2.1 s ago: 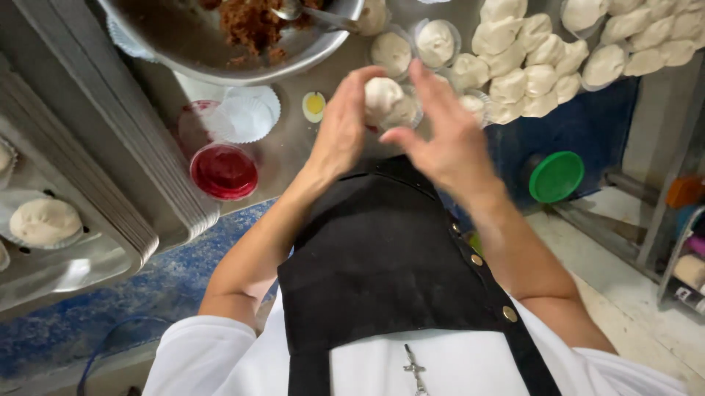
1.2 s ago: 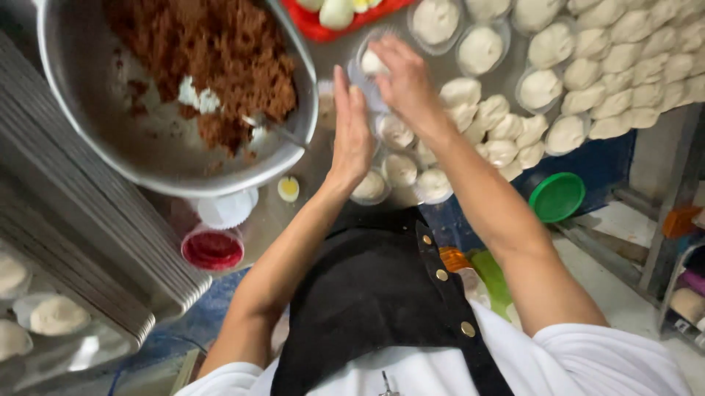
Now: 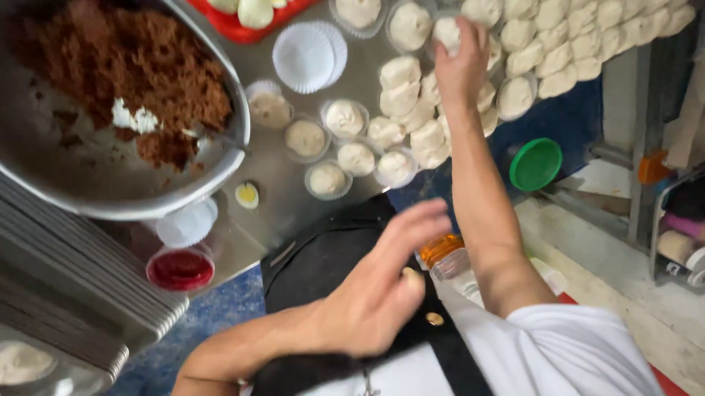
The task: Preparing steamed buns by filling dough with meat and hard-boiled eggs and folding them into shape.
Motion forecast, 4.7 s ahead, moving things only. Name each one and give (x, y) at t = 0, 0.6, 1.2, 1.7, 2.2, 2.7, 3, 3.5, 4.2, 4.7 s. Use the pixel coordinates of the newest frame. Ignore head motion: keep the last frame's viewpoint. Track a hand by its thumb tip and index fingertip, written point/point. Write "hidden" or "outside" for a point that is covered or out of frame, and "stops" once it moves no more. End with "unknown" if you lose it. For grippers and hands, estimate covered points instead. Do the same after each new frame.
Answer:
white filled bun: (448, 33) (441, 60) stops
white dough piece: (399, 99) (387, 103) (247, 299) (205, 271) (209, 300) (207, 240) (218, 204) (215, 214) (143, 190) (105, 204)
metal spoon: (211, 136) (211, 136) (211, 136) (211, 136) (211, 136) (162, 94) (172, 116) (187, 154) (154, 182) (176, 152)
white paper liner: (438, 33) (436, 82) stops
left hand: (412, 267)/(431, 218) (381, 332)/(409, 272) (176, 232)/(246, 151) (107, 233)/(185, 155) (215, 313)/(231, 301) (207, 249)/(213, 221) (216, 205)/(223, 189) (205, 221)/(214, 192) (103, 199)/(134, 167) (78, 215)/(97, 182)
right hand: (433, 44)/(455, 20) (387, 104)/(399, 90) (243, 257)/(231, 212) (169, 293)/(148, 226) (184, 236)/(172, 231) (193, 114)/(188, 103) (205, 146)/(203, 136) (207, 164)/(199, 155) (224, 195)/(171, 193) (231, 173)/(195, 163)

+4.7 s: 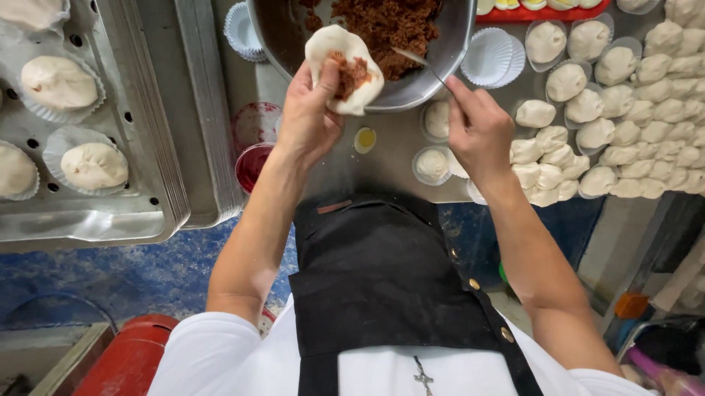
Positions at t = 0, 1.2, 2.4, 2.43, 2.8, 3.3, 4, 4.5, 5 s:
white dough piece: (344, 69) (329, 110) (366, 162) (367, 162) (373, 166) (382, 163) (391, 166) (401, 185) (403, 198)
hard-boiled egg slice: hidden hidden (377, 165) (376, 165) (371, 166) (374, 168) (392, 176) (394, 186) (394, 194)
left hand: (325, 63)/(343, 50) (337, 114)/(332, 89) (364, 158)/(375, 149) (366, 159)/(376, 149) (377, 167)/(382, 148) (380, 178)/(385, 140) (401, 186)/(388, 145) (407, 197)/(409, 162) (406, 201)/(420, 175)

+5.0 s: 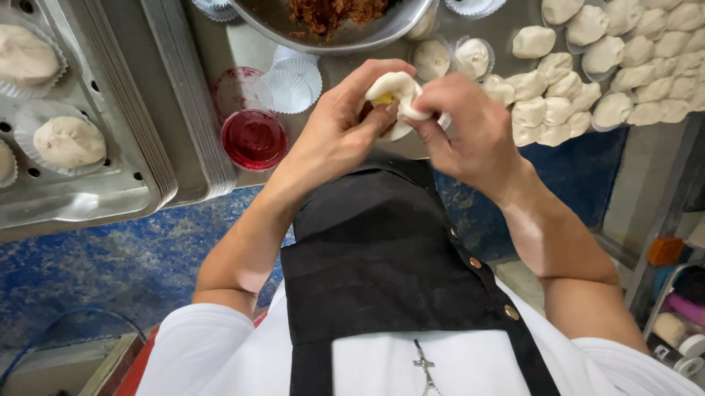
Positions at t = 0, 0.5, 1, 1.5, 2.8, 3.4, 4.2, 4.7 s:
white dough piece: (394, 102) (380, 77) (390, 84) (392, 73) (374, 81) (384, 91) (395, 96) (457, 92)
hard-boiled egg slice: (384, 100) (386, 85) hidden hidden hidden hidden hidden hidden
left hand: (398, 107)/(410, 71) (373, 96)/(359, 19) (374, 95)/(395, 32) (365, 70)/(385, 39) (331, 50)/(378, 46) (365, 66)/(394, 67) (370, 47)/(426, 73) (449, 59)/(439, 41)
right hand: (405, 113)/(420, 98) (400, 100)/(407, 84) (390, 102)/(401, 86) (388, 92)/(402, 75) (403, 88)/(414, 75) (395, 95)/(406, 78) (401, 114)/(417, 77) (452, 99)/(471, 57)

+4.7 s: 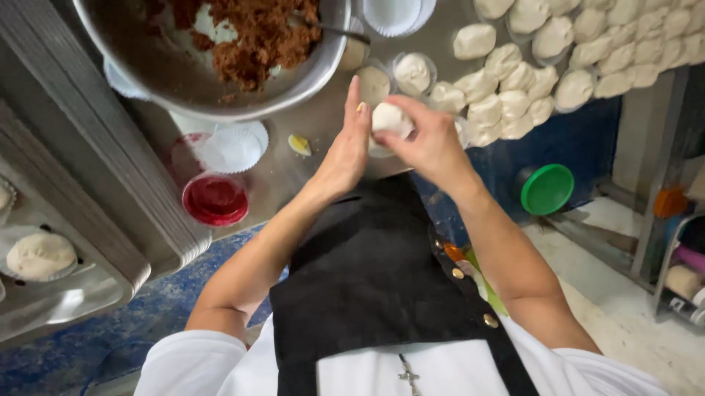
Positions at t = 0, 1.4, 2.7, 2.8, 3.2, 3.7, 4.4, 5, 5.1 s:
white dough piece: (391, 120) outside stops
white dough piece: (475, 41) (475, 41) (311, 128) (313, 143) (309, 153) (318, 90) (309, 50) (234, 58) (235, 67)
metal spoon: (328, 29) (328, 29) (328, 29) (328, 29) (328, 29) (300, 7) (268, 32) (278, 11) (280, 17)
left hand: (360, 106)/(357, 79) (423, 22)/outside (213, 70)/outside (181, 92)/(249, 8) (265, 174)/(276, 168) (274, 95)/(283, 87) (211, 44)/(247, 25) (168, 53)/(166, 31) (179, 64)/(170, 42)
right hand: (379, 137)/(386, 94) (480, 20)/outside (333, 115)/(328, 9) (321, 145)/(316, 86) (284, 36)/(285, 25) (322, 17)/(317, 10) (311, 48)/(286, 27) (311, 33)/(295, 12) (303, 30)/(291, 14)

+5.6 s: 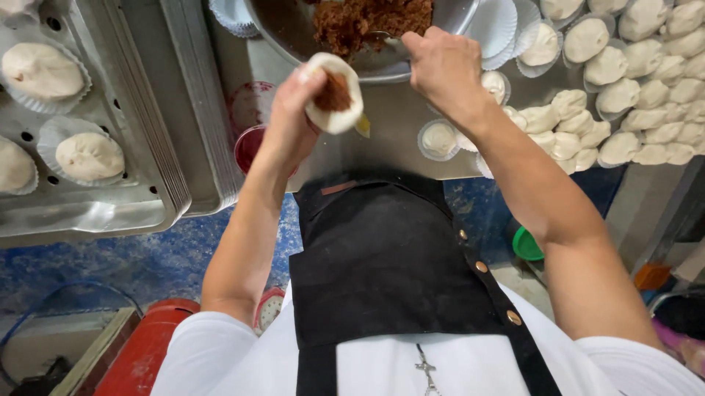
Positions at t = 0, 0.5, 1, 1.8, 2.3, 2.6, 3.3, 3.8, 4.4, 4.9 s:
white dough piece: (333, 92) (344, 106) (320, 11) (329, 81) (318, 97) (348, 107) (359, 122) (366, 139) (350, 87) (382, 109)
metal spoon: (392, 38) (380, 56) hidden hidden (386, 29) stops
hard-boiled egg slice: (362, 125) (362, 125) (362, 125) (362, 125) (367, 107) (354, 109) (364, 134) (371, 157) (361, 91) (392, 116)
left hand: (317, 73)/(333, 66) (331, 95)/(346, 82) (300, 4)/outside (309, 65)/(327, 53) (301, 88)/(316, 72) (342, 105)/(352, 85) (362, 128)/(368, 97) (370, 150)/(380, 113) (362, 98)/(346, 58) (392, 128)/(389, 81)
right hand: (416, 54)/(415, 51) (409, 59)/(393, 57) (445, 83)/(444, 54) (397, 108)/(402, 91) (364, 113)/(368, 98) (355, 118)/(363, 101) (383, 151)/(381, 129) (379, 143)/(380, 134) (390, 118)/(395, 88) (419, 131)/(428, 117)

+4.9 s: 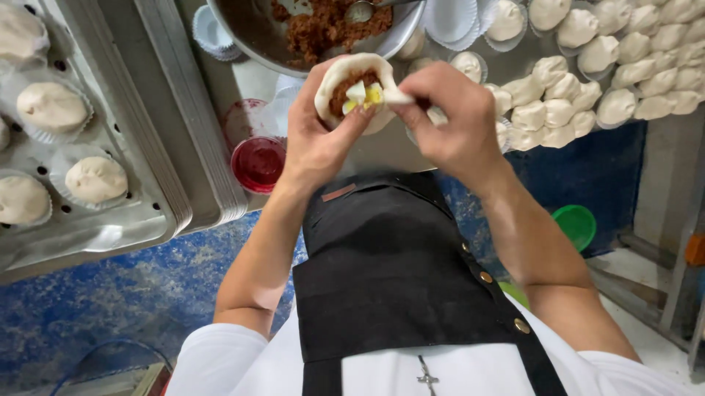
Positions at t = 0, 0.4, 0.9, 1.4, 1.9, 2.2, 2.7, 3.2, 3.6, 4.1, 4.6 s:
white dough piece: (356, 92) (382, 116) (384, 125) (385, 129) (386, 103) (393, 106) (363, 109) (378, 123) (374, 112) (379, 114) (386, 103)
hard-boiled egg slice: (365, 96) (389, 116) (385, 123) (385, 117) (385, 111) hidden hidden hidden hidden hidden hidden
left hand: (369, 110)/(358, 65) (385, 128)/(402, 88) (378, 134)/(406, 93) (390, 133)/(408, 104) (341, 90)/(369, 67) (371, 95)/(392, 70) (334, 133)/(358, 76) (349, 98)/(388, 104) (345, 82)/(382, 66) (341, 76)/(394, 91) (320, 61)/(373, 70)
right hand: (394, 109)/(401, 93) (407, 127)/(413, 112) (398, 128)/(411, 115) (389, 144)/(391, 109) (391, 116)/(408, 104) (390, 115)/(402, 93) (389, 119)/(389, 98) (396, 134)/(399, 103) (403, 116)/(407, 104) (396, 121)/(403, 97) (411, 106)/(414, 100)

